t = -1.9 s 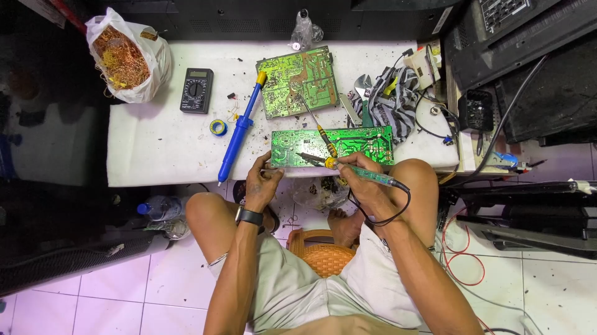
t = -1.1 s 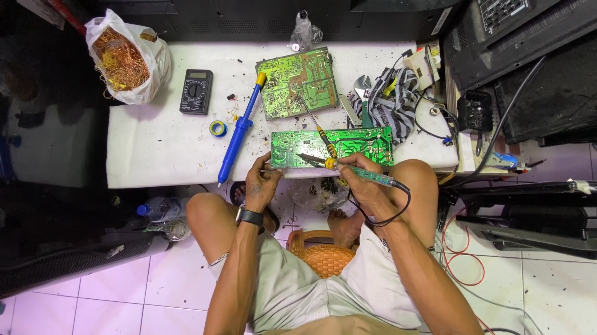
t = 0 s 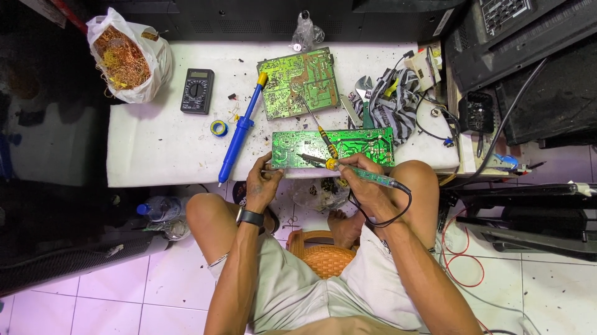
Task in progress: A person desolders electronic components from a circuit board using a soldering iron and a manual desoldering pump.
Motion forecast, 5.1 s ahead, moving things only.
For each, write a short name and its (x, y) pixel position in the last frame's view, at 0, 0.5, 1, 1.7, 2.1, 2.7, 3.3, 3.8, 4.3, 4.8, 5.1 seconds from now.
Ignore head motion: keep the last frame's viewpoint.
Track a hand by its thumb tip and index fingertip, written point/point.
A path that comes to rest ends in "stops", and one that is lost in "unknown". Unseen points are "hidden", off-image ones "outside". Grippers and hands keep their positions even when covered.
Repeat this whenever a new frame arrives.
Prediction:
yellow and black screwdriver: (320, 128) (320, 128) (320, 128) (332, 124) (344, 106) stops
right hand: (338, 166)/(337, 162) (339, 166)/(337, 161) (339, 166)/(337, 162) (351, 167)/(348, 162) (352, 165)/(348, 160) (350, 165)/(346, 160) (339, 167)/(339, 164) stops

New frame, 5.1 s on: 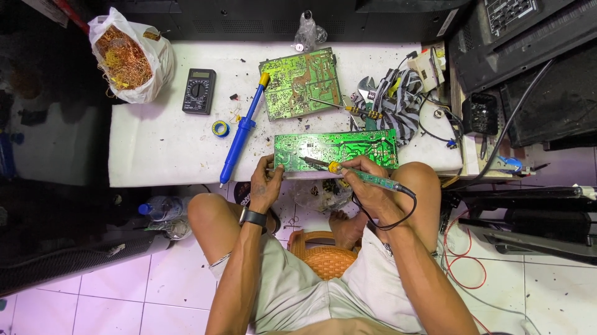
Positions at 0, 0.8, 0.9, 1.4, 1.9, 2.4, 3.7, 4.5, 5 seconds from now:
green and yellow soldering iron: (351, 172) (350, 172) (350, 172) (350, 172) (350, 172) (350, 172) (350, 172) (354, 172) (363, 170)
left hand: (279, 166)/(276, 158) (280, 166)/(276, 158) (280, 165)/(276, 158) (273, 165)/(276, 158) (279, 170)/(276, 158) (278, 174)/(276, 158) (278, 166)/(276, 158) (290, 176)/(278, 159) (294, 170)/(279, 154)
right hand: (342, 170)/(340, 165) (342, 169)/(341, 165) (342, 169)/(341, 166) (343, 170)/(341, 166) (343, 169)/(341, 166) (342, 170)/(340, 165) (343, 169)/(341, 165) (345, 168)/(343, 164) (357, 166)/(352, 160)

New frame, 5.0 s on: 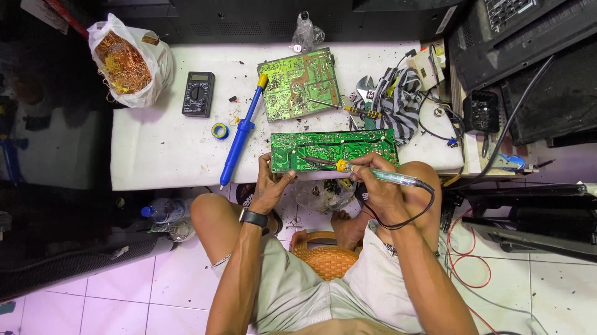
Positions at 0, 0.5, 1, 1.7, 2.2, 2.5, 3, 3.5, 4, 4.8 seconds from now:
green and yellow soldering iron: (361, 170) (362, 171) (363, 171) (363, 173) (364, 174) (364, 173) (365, 174) (364, 175) (364, 175) (349, 178)
right hand: (355, 167)/(350, 161) (359, 167)/(354, 161) (359, 167)/(354, 162) (359, 170)/(355, 164) (359, 171)/(354, 165) (359, 170)/(355, 165) (358, 170)/(353, 165) (359, 172)/(354, 167) (360, 172)/(354, 168) (340, 175)/(336, 169)

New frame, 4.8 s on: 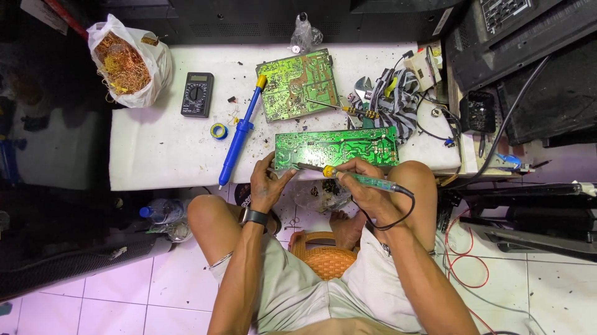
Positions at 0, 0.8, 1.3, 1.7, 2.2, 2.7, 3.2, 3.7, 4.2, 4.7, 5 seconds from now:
green and yellow soldering iron: (347, 177) (335, 178) (334, 178) (334, 177) (334, 180) (326, 191) (325, 192) (322, 196) stops
left hand: (293, 171)/(272, 153) (272, 168)/(277, 171) (273, 169)/(276, 180) stops
right hand: (338, 174)/(334, 168) (328, 174)/(325, 170) (327, 175)/(325, 170) (327, 176)/(324, 171) (323, 178)/(322, 173) (320, 192)/(317, 187) (317, 193)/(314, 189) (314, 196)/(311, 192) (314, 196)/(313, 191) (315, 198)/(315, 197) (315, 200)/(314, 198)

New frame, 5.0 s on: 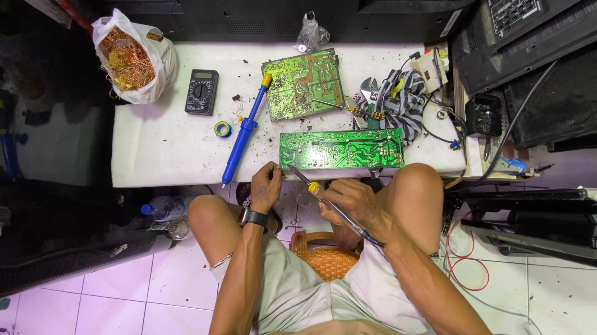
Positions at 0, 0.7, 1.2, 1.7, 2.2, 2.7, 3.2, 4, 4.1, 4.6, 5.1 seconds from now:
green and yellow soldering iron: (327, 200) (328, 199) (326, 200) (324, 205) (319, 209) (309, 218) (308, 220) (308, 219) (308, 219) (311, 218) (315, 214)
right hand: (322, 201)/(321, 198) (320, 199)/(318, 196) (316, 202)/(319, 198) (316, 204)/(319, 202) (313, 210)/(318, 211) (304, 222)/(300, 218) (303, 226)/(299, 219) (304, 224)/(299, 219) (305, 223)/(300, 218) (307, 221)/(301, 216) (306, 216)/(302, 212)

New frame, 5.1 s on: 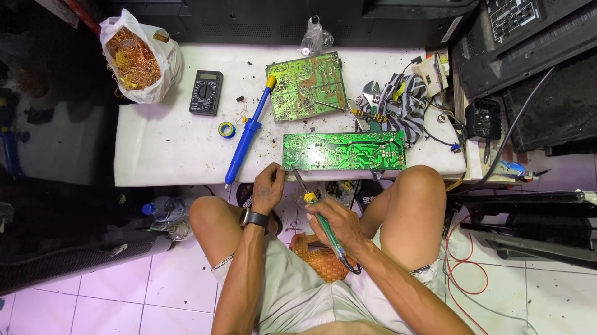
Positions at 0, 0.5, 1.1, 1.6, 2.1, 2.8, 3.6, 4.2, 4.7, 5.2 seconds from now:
green and yellow soldering iron: (319, 213) (322, 213) (319, 214) (317, 215) (316, 214) (318, 214) (319, 212) (323, 208) (324, 199) (335, 186)
right hand: (311, 216)/(306, 211) (312, 214)/(310, 210) (311, 215)/(306, 211) (310, 216)/(307, 212) (308, 213)/(306, 211) (310, 214)/(307, 210) (311, 213)/(308, 209) (315, 210)/(313, 207) (316, 198)/(315, 188) (327, 184)/(325, 179)

